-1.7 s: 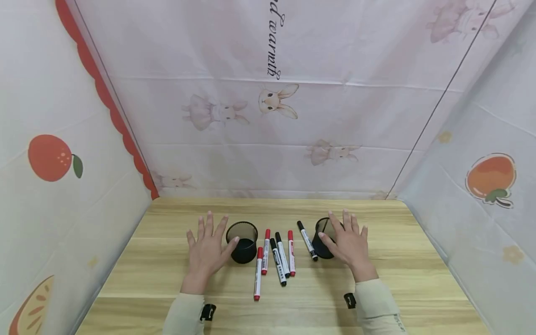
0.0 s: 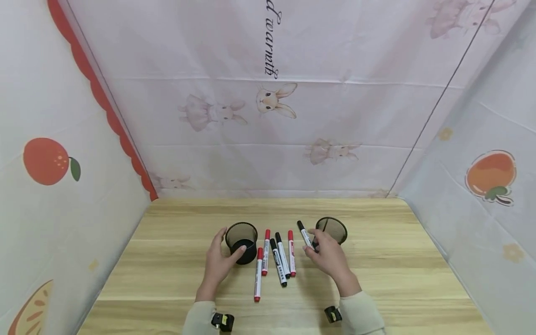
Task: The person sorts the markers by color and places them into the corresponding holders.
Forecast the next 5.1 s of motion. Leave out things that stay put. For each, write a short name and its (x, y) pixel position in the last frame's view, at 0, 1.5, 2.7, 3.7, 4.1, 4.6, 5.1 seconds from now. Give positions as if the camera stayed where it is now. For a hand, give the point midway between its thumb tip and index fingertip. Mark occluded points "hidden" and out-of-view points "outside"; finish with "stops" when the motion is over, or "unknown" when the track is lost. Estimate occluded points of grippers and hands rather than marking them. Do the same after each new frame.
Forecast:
red-capped marker: (291, 253) (292, 252) (292, 248) (284, 237) (280, 234) (272, 227) (265, 223)
right hand: (302, 238) (288, 243) (285, 238) (278, 229) (276, 227) (272, 222) (264, 221)

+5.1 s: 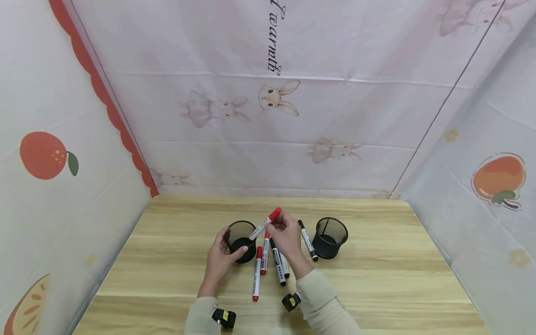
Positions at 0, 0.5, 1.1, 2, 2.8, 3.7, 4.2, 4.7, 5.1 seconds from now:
red-capped marker: (265, 223) (259, 228) (253, 234) (247, 237) stops
right hand: (265, 222) (259, 226) (253, 231) (252, 234) (253, 245) (254, 260) (253, 263) (253, 260) (252, 256)

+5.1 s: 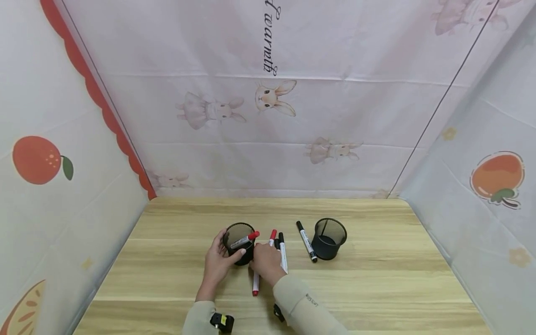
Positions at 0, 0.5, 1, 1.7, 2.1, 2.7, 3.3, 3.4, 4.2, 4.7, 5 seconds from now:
red-capped marker: (256, 272) (260, 271) (261, 263) (270, 251) (273, 244) (276, 237) (269, 233) (267, 233) (257, 236) (250, 240) (250, 239)
right hand: (251, 258) (253, 260) (256, 256) (269, 243) (271, 238) (274, 233) (268, 230) (266, 230) (258, 234) (253, 236) (253, 237)

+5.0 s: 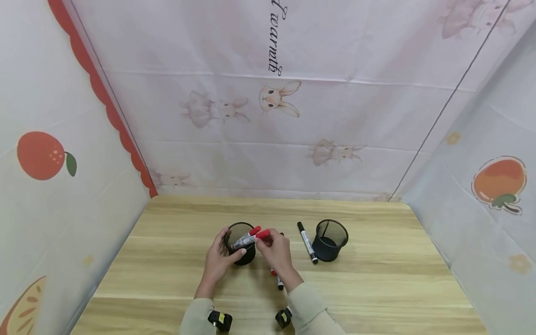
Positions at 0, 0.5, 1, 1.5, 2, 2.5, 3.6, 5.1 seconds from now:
red-capped marker: (272, 270) (272, 270) (272, 270) (272, 270) (272, 270) (271, 246) (267, 247) (275, 238)
right hand: (254, 236) (252, 238) (255, 238) (254, 241) (257, 246) (260, 248) (259, 247) (273, 235)

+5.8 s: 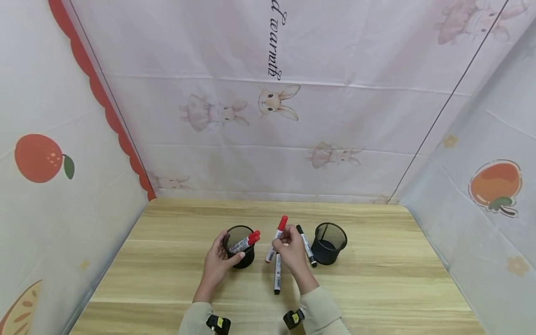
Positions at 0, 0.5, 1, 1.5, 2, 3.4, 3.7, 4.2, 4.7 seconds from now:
red-capped marker: (276, 239) (276, 235) (272, 233) (271, 231) (266, 233) (251, 244) (250, 245) stops
right hand: (273, 236) (272, 232) (270, 227) (269, 226) (267, 228) (255, 242) stops

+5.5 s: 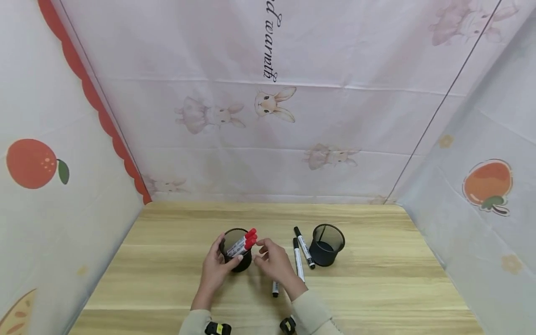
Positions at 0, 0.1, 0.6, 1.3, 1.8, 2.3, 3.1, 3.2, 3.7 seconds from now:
left hand: (230, 243) (229, 244) (228, 245) (228, 247) (235, 247) (247, 246) (265, 246) (268, 246) (276, 249)
right hand: (252, 250) (252, 250) (263, 251) (275, 249) (285, 245) (296, 242) (312, 236) (314, 235) (322, 234)

